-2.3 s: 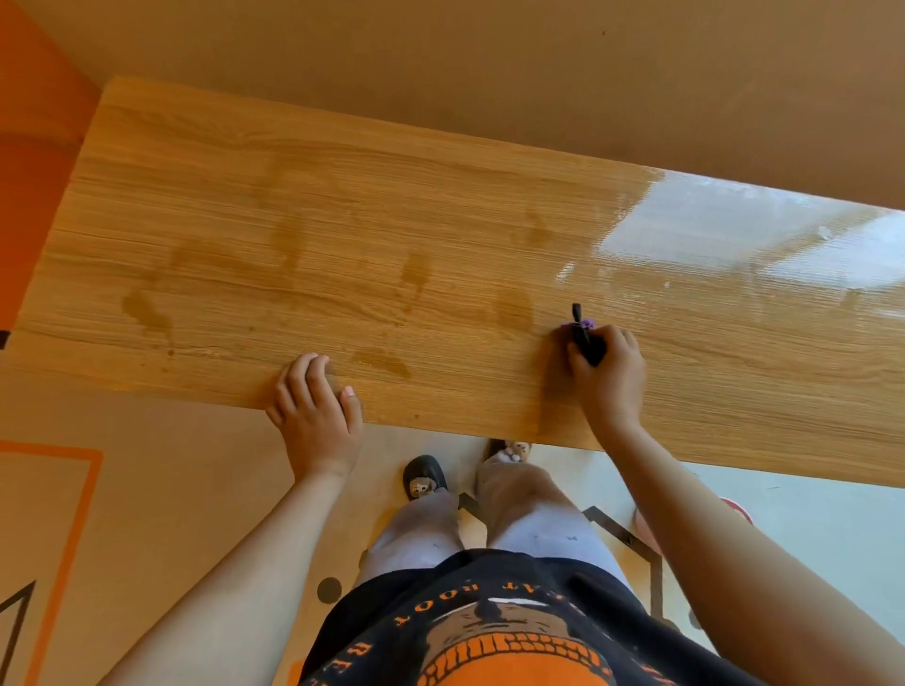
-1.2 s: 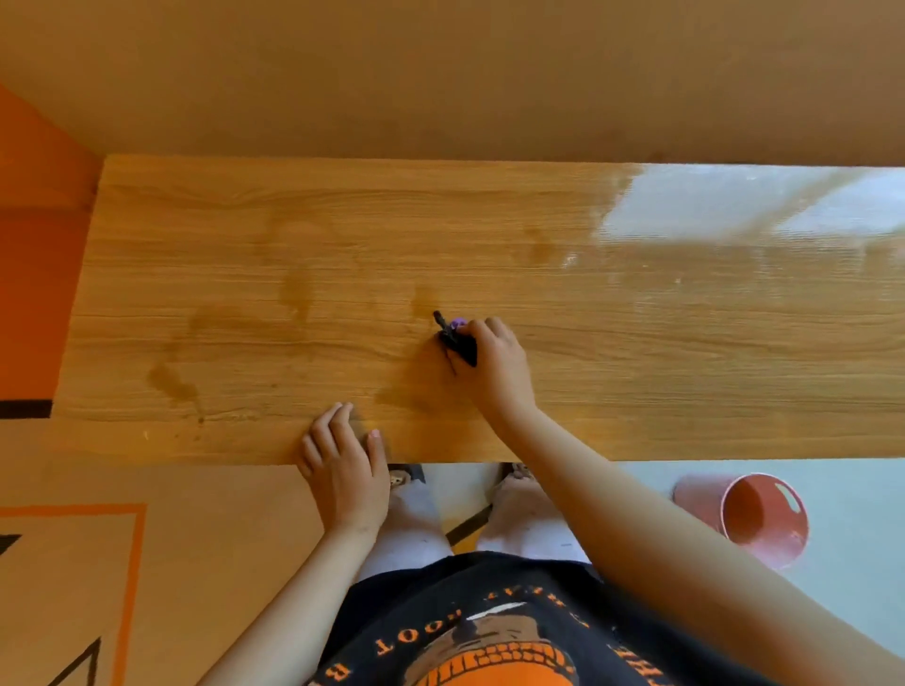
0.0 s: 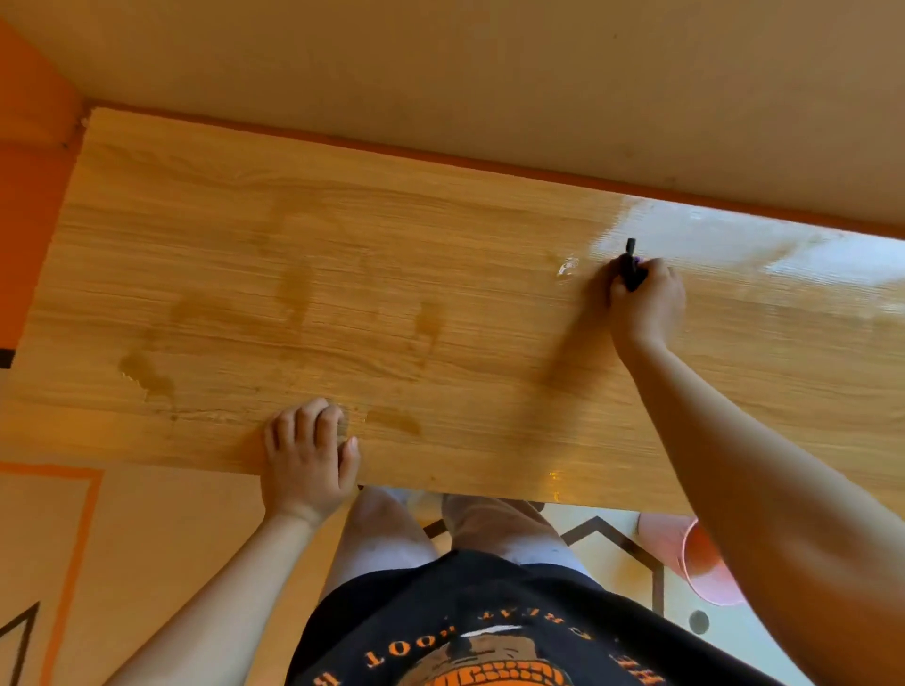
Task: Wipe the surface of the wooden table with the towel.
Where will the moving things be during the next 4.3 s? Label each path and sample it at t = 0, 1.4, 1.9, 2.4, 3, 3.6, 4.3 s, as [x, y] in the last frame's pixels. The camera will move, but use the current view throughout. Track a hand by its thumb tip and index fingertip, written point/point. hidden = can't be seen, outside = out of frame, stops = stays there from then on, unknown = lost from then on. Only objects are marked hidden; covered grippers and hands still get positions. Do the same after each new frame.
purple sponge wiper with black handle: [629, 270] [609, 194] [553, 181] [473, 164] [433, 354] [478, 271] [440, 253]
right hand: [627, 278]/[640, 272] [602, 197]/[613, 198] [551, 186]/[560, 182] [473, 168]/[473, 148] [439, 368]/[426, 346] [484, 282]/[480, 261] [441, 264]/[443, 245]

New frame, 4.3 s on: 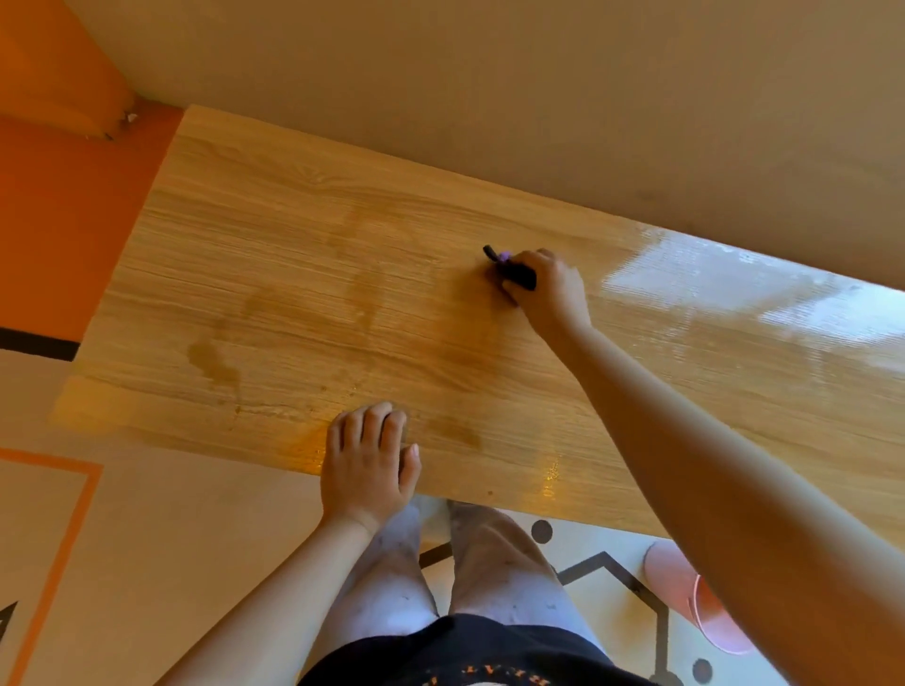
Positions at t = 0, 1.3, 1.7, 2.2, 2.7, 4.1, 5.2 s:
purple sponge wiper with black handle: [509, 270] [599, 476] [516, 459] [721, 468] [435, 466] [494, 434] [449, 332]
left hand: [411, 443]/[395, 419] [408, 444]/[392, 422] [409, 443]/[393, 422] [407, 445]/[391, 424] [367, 448]/[371, 432] [158, 403]/[147, 376] [163, 255]/[147, 234]
right hand: [509, 281]/[511, 263] [587, 486]/[599, 481] [511, 475]/[524, 461] [705, 472]/[715, 470] [424, 478]/[439, 472] [480, 437]/[497, 434] [444, 339]/[460, 332]

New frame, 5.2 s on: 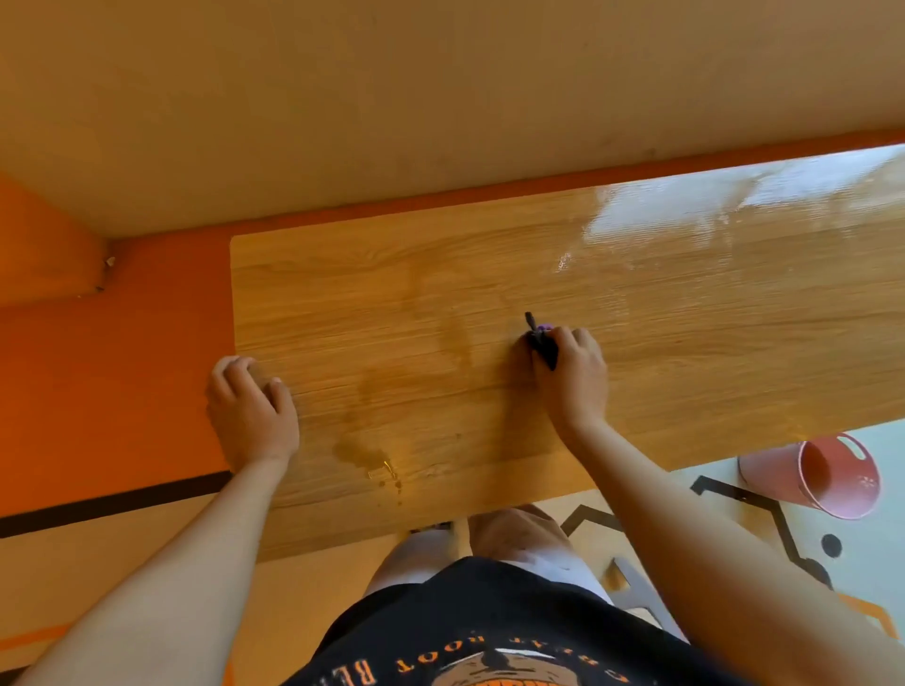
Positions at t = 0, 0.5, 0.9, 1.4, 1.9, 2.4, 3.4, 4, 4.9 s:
purple sponge wiper with black handle: [542, 342] [611, 301] [471, 304] [585, 246] [502, 241] [435, 226] [439, 377] [409, 249] [457, 361]
right hand: [541, 350]/[551, 339] [603, 306]/[614, 302] [473, 314]/[482, 302] [580, 254]/[594, 249] [499, 251]/[503, 236] [441, 233]/[443, 216] [451, 383]/[430, 367] [416, 256]/[406, 239] [463, 371]/[460, 349]

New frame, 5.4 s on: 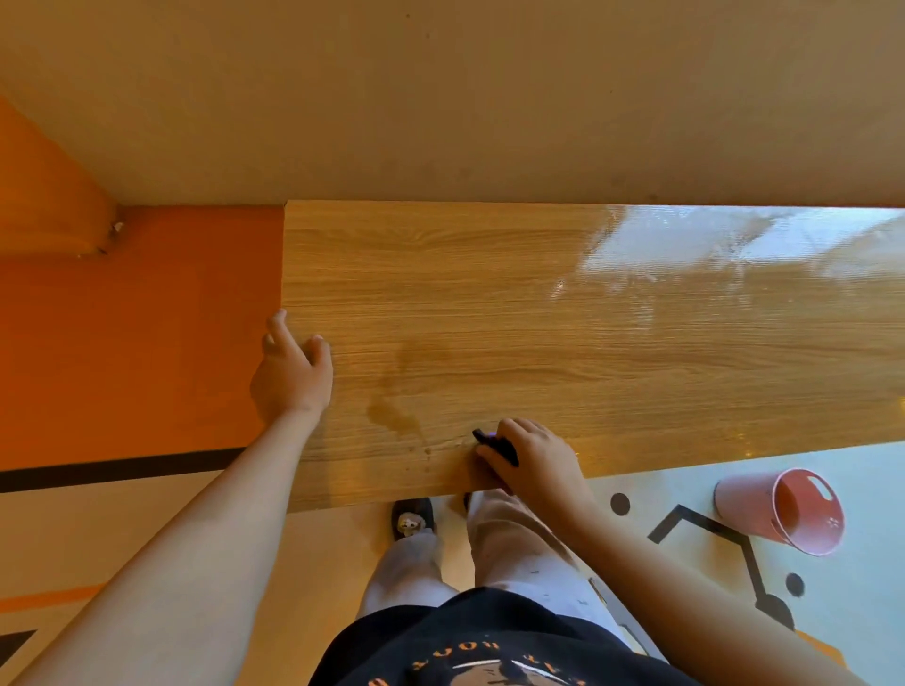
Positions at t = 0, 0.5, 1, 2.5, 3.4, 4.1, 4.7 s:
purple sponge wiper with black handle: [493, 447] [579, 423] [443, 452] [383, 437] [379, 378] [396, 376] [418, 310]
left hand: [314, 334]/[281, 311] [298, 408]/[273, 398] [298, 406]/[276, 404] [287, 448]/[300, 461] [286, 446]/[290, 454] [278, 397]/[295, 422] [276, 396]/[293, 426]
right hand: [481, 448]/[499, 447] [571, 414]/[589, 434] [434, 459]/[446, 445] [385, 446]/[389, 423] [385, 379]/[389, 360] [405, 372]/[401, 356] [423, 306]/[420, 294]

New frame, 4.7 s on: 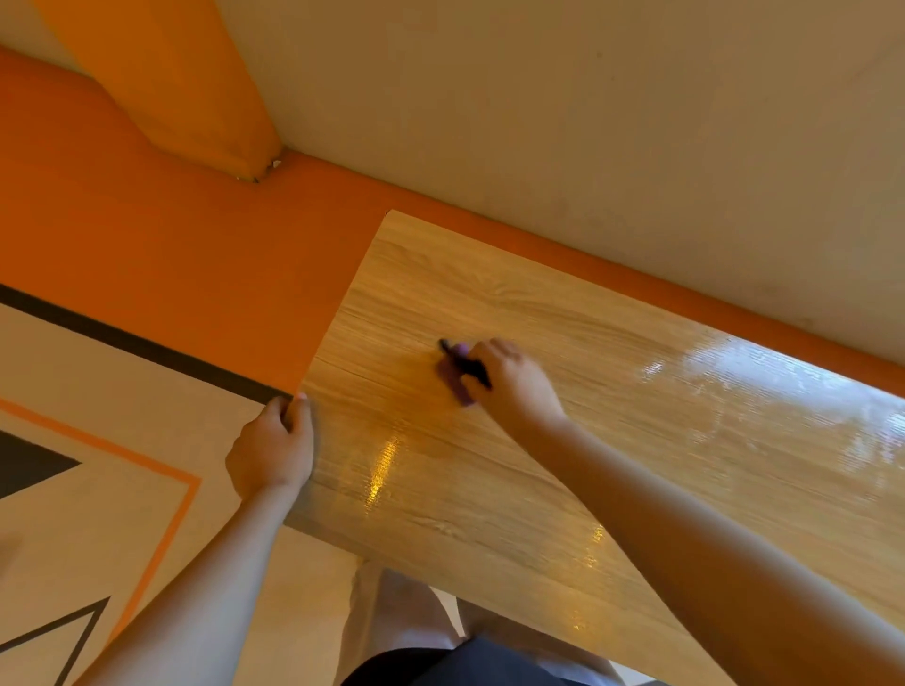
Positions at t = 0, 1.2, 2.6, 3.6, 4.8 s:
purple sponge wiper with black handle: [461, 371] [500, 237] [409, 229] [346, 307] [307, 404]
left hand: [295, 394]/[299, 427] [295, 394]/[296, 432] [294, 394]/[295, 426] [297, 394]/[298, 418] [237, 498]/[265, 501]
right hand: [467, 370]/[472, 354] [511, 241]/[513, 227] [419, 229]/[419, 223] [359, 306]/[359, 303] [319, 404]/[320, 387]

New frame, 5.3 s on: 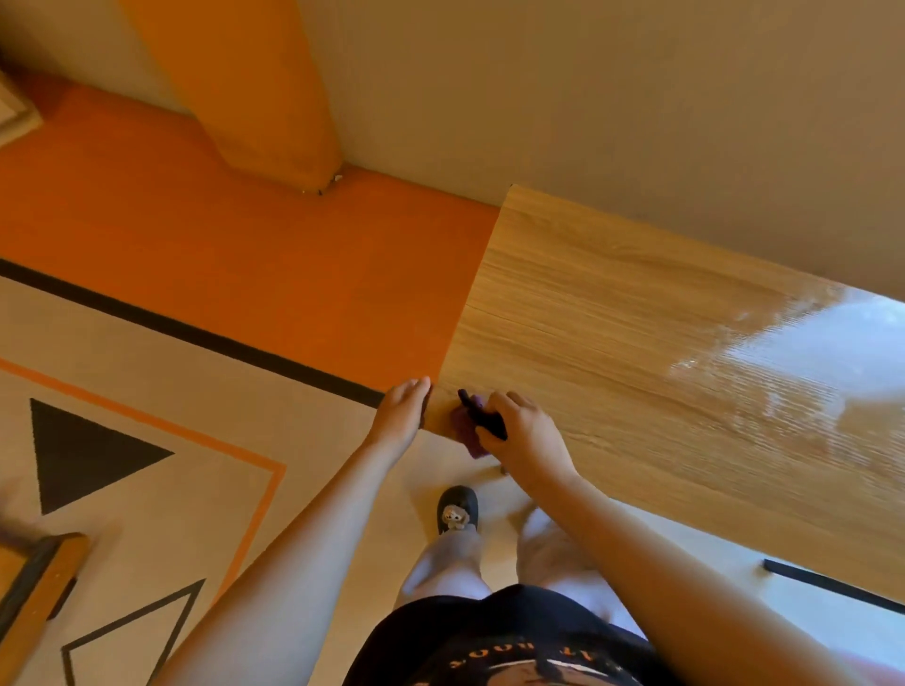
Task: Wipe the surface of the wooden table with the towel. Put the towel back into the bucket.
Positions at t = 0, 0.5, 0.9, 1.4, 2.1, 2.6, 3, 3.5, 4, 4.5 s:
purple sponge wiper with black handle: [477, 421] [483, 387] [565, 436] [720, 492] outside outside outside outside outside outside
left hand: [425, 374]/[434, 386] [442, 374]/[456, 381] [442, 375]/[437, 370] [494, 389]/[476, 359] [707, 496]/[703, 460] [706, 495]/[704, 461] [709, 495]/[708, 463] [834, 483]/[834, 474] outside outside
right hand: [482, 430]/[487, 410] [489, 390]/[498, 372] [568, 447]/[580, 440] [722, 511]/[738, 517] outside outside outside outside outside outside

